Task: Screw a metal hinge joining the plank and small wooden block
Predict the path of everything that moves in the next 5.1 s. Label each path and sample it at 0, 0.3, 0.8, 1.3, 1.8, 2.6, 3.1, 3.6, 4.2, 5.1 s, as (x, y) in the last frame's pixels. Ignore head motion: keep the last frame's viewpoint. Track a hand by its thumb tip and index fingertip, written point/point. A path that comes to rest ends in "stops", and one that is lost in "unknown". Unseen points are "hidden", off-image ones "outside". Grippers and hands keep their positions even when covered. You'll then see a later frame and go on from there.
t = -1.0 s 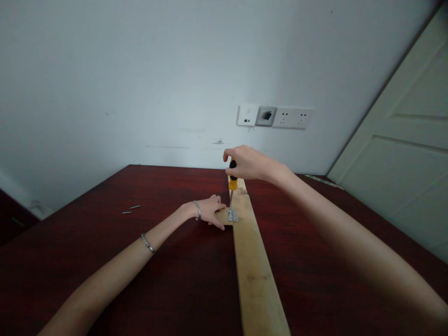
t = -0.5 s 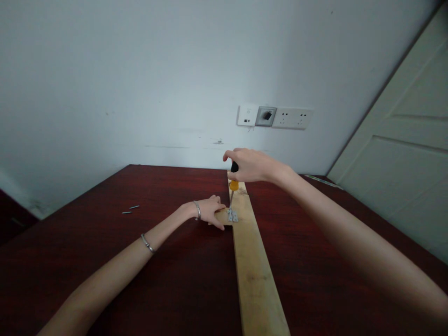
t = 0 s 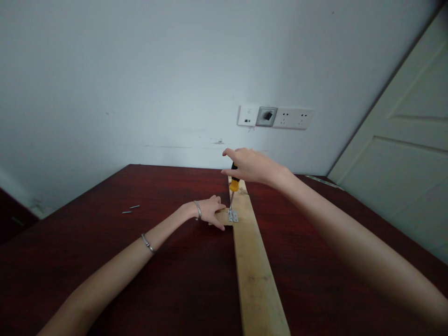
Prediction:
yellow and black screwdriver: (234, 185) (232, 184) (236, 185) (236, 180) (255, 186) (249, 212) stops
silver screw: (230, 210) (230, 210) (229, 210) hidden hidden hidden hidden hidden hidden (239, 192)
right hand: (226, 172)/(224, 156) (227, 175)/(224, 160) (230, 173)/(225, 160) (232, 166)/(230, 157) (252, 164)/(257, 169) (240, 193)/(243, 195) (241, 191)/(244, 191) (236, 210)/(228, 199) (231, 212)/(221, 202) (242, 191)/(236, 175)

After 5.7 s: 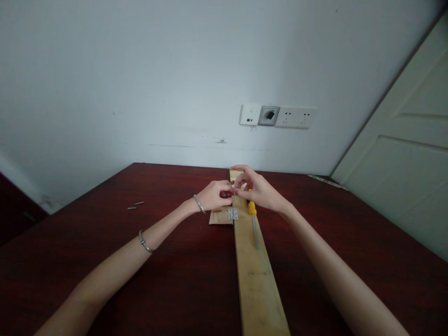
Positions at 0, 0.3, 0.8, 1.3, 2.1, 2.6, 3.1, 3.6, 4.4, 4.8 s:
yellow and black screwdriver: (252, 210) (252, 210) (252, 210) (252, 210) (252, 210) (252, 211) (253, 208) (245, 181) (238, 186) (238, 187)
silver screw: (234, 192) (234, 191) (175, 189) hidden hidden (149, 196) stops
left hand: (235, 200)/(237, 199) (237, 195)/(235, 202) (175, 190)/(172, 194) (146, 198)/(146, 202) (192, 202)/(193, 191) (223, 231)/(229, 205) (224, 230)/(228, 209) stops
right hand: (237, 193)/(230, 170) (236, 193)/(230, 170) (243, 184)/(237, 172) (240, 186)/(234, 184) (249, 188)/(247, 176) (243, 200)/(246, 192) (245, 198)/(246, 186) (250, 173)/(259, 145) (240, 180)/(245, 156) (240, 181)/(244, 157)

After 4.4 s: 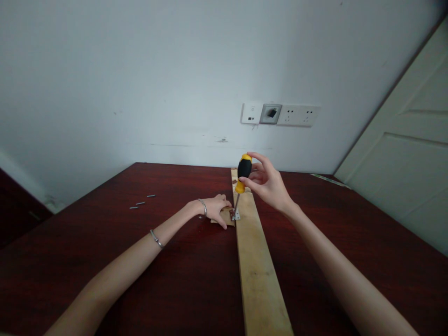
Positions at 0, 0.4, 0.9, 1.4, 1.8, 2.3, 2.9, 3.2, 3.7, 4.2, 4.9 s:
yellow and black screwdriver: (240, 186) (240, 187) (239, 187) (239, 186) (240, 185) (243, 181) (247, 180) (250, 184) (249, 202) (247, 208) (247, 209)
left hand: (226, 231)/(231, 211) (227, 231)/(231, 211) (227, 231)/(231, 211) (227, 231)/(231, 210) (227, 231)/(232, 210) (226, 231)/(231, 210) (229, 222)/(232, 210) (230, 223)/(230, 219) (230, 219)/(229, 218) stops
right hand: (242, 180)/(247, 155) (241, 181)/(246, 156) (242, 181)/(247, 156) (241, 182)/(248, 156) (242, 180)/(250, 155) (247, 176)/(255, 150) (251, 173)/(259, 149) (250, 175)/(255, 153) (245, 190)/(245, 179) (241, 198)/(246, 186) (244, 193)/(246, 183)

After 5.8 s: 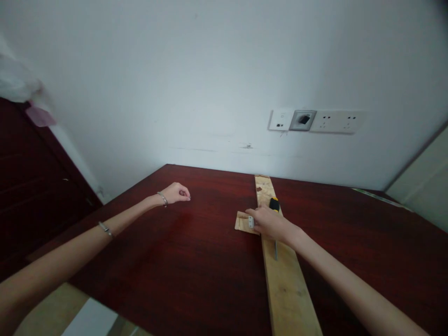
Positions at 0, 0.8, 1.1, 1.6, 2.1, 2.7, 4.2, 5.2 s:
yellow and black screwdriver: (274, 208) (274, 208) (274, 208) (274, 208) (274, 208) (274, 208) (274, 220) (179, 234)
small wooden block: (244, 223) (244, 223) (244, 223) (244, 223) (244, 223) (244, 223) (244, 223) (147, 191)
small metal hinge: (251, 222) (250, 225) (249, 225) (246, 224) (210, 222) (165, 187) (162, 191) (162, 191)
silver screw: (189, 199) (147, 213) stops
left hand: (190, 200)/(188, 200) (150, 213)/(147, 214) (150, 214)/(147, 214) (162, 204)/(160, 206) (209, 223)/(207, 227) (162, 189)/(160, 191) (224, 216)/(226, 198) (152, 195)/(151, 186)
right hand: (256, 226)/(247, 215) (253, 231)/(245, 221) (254, 232)/(244, 219) (243, 220)/(247, 222) (209, 216)/(212, 210) (268, 198)/(268, 195) (271, 210)/(270, 201) (175, 239)/(161, 222)

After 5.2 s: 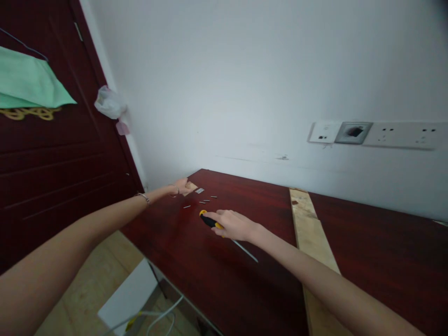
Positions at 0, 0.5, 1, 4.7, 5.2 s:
yellow and black screwdriver: (218, 227) (188, 223) (197, 224) stops
long wooden plank: (316, 251) (316, 251) (316, 251) (237, 194) (234, 200)
small wooden block: (189, 189) (178, 199) stops
left hand: (193, 192)/(192, 185) (181, 203)/(180, 194) (195, 197)/(192, 184) unknown
right hand: (215, 230)/(204, 214) (189, 228)/(187, 220) (209, 215)/(215, 203) (252, 212)/(254, 200) (267, 222)/(265, 213)

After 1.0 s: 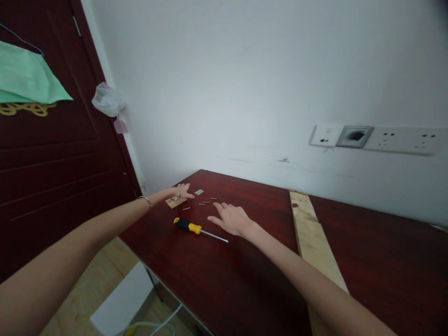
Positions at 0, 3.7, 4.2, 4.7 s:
long wooden plank: (318, 257) (240, 197) (238, 204) (238, 204)
right hand: (210, 218)/(216, 205) (252, 215)/(254, 202) (268, 225)/(266, 216) (267, 226)/(265, 217)

